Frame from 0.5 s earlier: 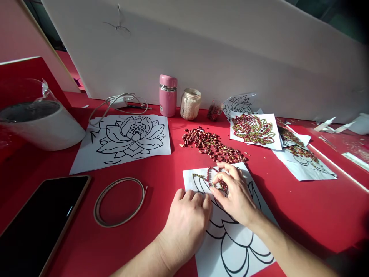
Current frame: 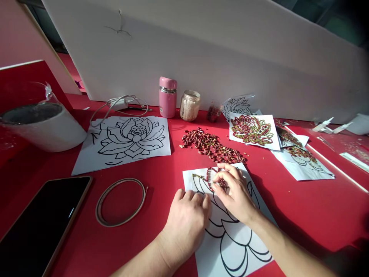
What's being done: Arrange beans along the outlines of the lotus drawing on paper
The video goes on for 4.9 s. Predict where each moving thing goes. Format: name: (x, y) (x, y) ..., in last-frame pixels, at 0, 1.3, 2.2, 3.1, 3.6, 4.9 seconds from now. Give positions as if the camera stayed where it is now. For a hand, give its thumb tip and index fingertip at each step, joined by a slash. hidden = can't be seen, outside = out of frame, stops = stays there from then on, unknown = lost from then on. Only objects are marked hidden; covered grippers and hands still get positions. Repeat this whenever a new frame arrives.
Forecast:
small red bean: hidden hidden hidden hidden (208, 146) (191, 179)
left hand: (204, 206)/(206, 205) (241, 227)/(236, 204) (236, 230)/(231, 210) (233, 224)/(235, 211) (196, 204)/(198, 198) (192, 198)/(190, 190)
right hand: (217, 184)/(217, 182) (250, 166)/(248, 161) (219, 148)/(215, 142) (209, 145)/(209, 148) (210, 145)/(210, 148) (195, 178)/(195, 182)

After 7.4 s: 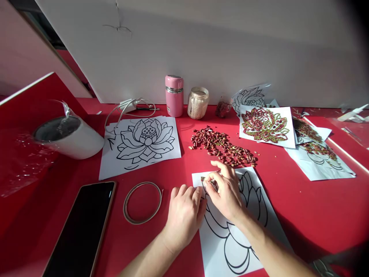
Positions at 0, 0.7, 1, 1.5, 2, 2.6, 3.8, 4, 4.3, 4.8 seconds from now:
small red bean: hidden hidden hidden hidden hidden (223, 142) (208, 181) (204, 183) stops
right hand: (209, 182)/(208, 183) (210, 179)/(210, 179) (206, 179)/(206, 176) (205, 179)/(205, 175) (223, 165)/(222, 163) (225, 143)/(223, 144) (211, 182)/(210, 183) (207, 184)/(206, 187) (207, 184)/(207, 186) (208, 182)/(206, 180)

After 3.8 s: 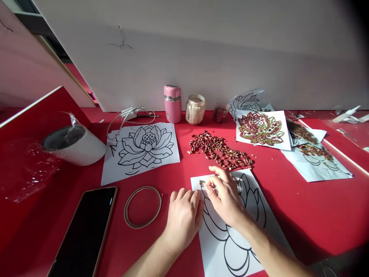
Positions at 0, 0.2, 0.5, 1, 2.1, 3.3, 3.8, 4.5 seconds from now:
small red bean: hidden hidden hidden hidden hidden (216, 148) (212, 177) (203, 189)
right hand: (209, 185)/(209, 187) (205, 188)/(205, 191) (205, 188)/(205, 190) (206, 186)/(204, 184) (205, 185)/(206, 182) (217, 148)/(217, 152) (215, 176)/(214, 178) (205, 189)/(206, 191)

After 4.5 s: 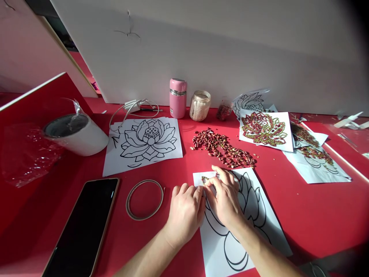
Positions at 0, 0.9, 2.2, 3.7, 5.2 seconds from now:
small red bean: hidden hidden (216, 144) (208, 184) hidden
right hand: (207, 185)/(208, 187) (210, 184)/(210, 185) (217, 144)/(216, 148) (212, 187)/(211, 187) (218, 143)/(217, 147)

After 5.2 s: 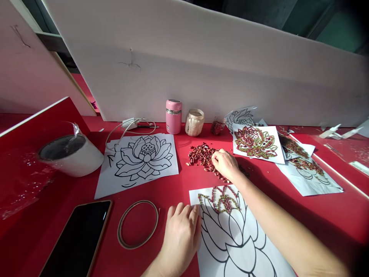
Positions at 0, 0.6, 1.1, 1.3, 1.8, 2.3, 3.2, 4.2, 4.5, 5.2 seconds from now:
small red bean: (213, 157) (210, 194) (203, 206) (203, 206) (203, 203) (202, 202) hidden hidden hidden hidden
small red bean: hidden hidden hidden hidden hidden hidden (211, 157) (209, 208) stops
left hand: (197, 216)/(200, 210) (198, 216)/(200, 211) (199, 216)/(200, 212) (199, 215)/(200, 211) (198, 215)/(200, 211) (201, 226)/(205, 226) (205, 231)/(209, 219) stops
right hand: (214, 158)/(213, 162) (213, 192)/(212, 195) (208, 208)/(207, 210) (207, 208)/(207, 210) (208, 205)/(207, 202) (206, 206)/(205, 203) (213, 158)/(212, 161) (213, 209)/(211, 210) stops

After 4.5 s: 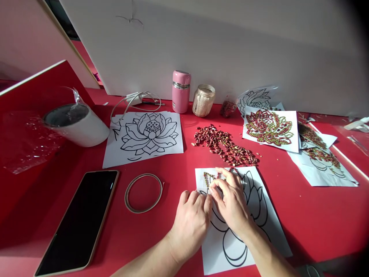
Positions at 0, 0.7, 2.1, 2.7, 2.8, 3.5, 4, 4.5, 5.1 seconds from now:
small red bean: hidden hidden (218, 139) (217, 173) (215, 180) (211, 177) (218, 170) (209, 173) hidden
right hand: (214, 188)/(212, 189) (215, 188)/(214, 187) (220, 140)/(219, 144) (221, 174)/(219, 176) (219, 182)/(217, 182) (214, 178)/(213, 180) (219, 172)/(219, 169) (213, 174)/(212, 165) (225, 142)/(224, 143)

